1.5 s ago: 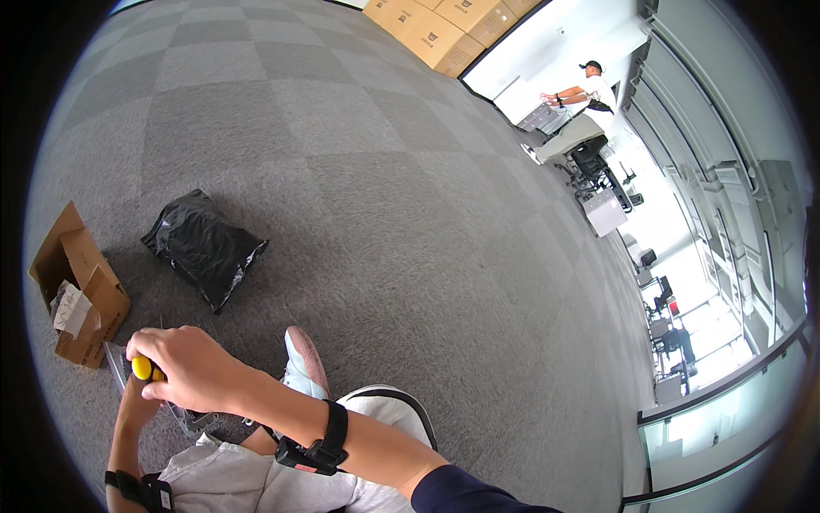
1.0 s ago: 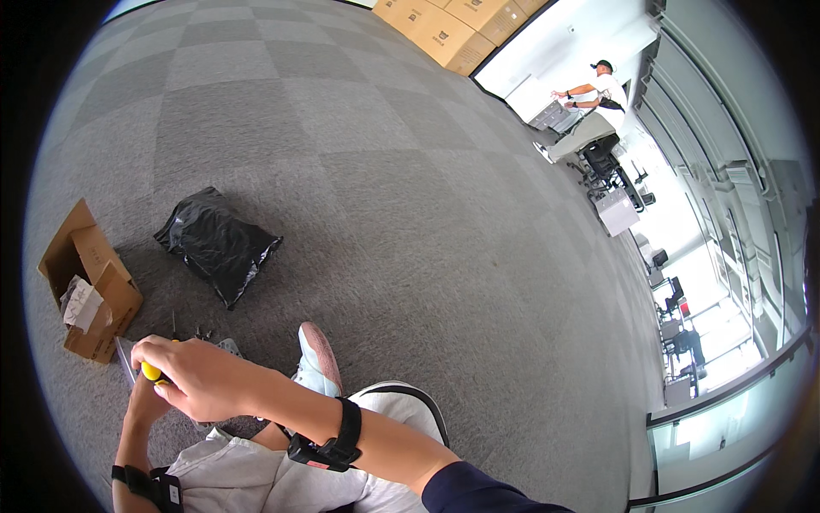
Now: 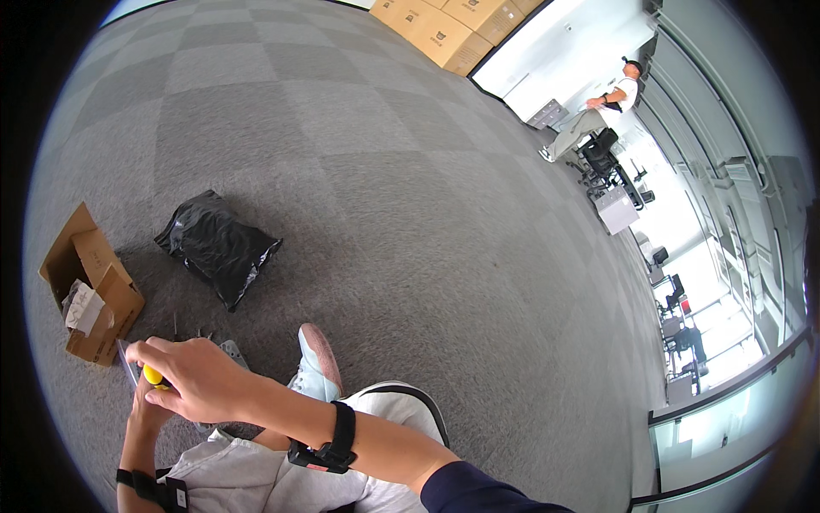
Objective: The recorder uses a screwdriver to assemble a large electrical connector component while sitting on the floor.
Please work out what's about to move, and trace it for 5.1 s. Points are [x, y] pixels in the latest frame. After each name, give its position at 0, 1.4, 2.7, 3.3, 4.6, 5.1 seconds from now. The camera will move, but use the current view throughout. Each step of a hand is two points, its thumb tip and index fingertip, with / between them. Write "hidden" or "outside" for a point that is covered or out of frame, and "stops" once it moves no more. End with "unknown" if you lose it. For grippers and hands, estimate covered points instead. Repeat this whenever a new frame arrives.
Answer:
yellow and black screwdriver: [155, 377] [154, 375] [166, 367] [162, 360] stops
left hand: [189, 392]/[177, 361] [156, 399]/[151, 367] [190, 375]/[181, 366] [188, 376]/[179, 366] [194, 366]/[187, 365] [193, 370]/[187, 369]
right hand: [156, 398]/[151, 357] [158, 394]/[147, 360] [167, 383]/[158, 342] [171, 378]/[156, 336] [171, 372]/[157, 332] [169, 379]/[163, 328]

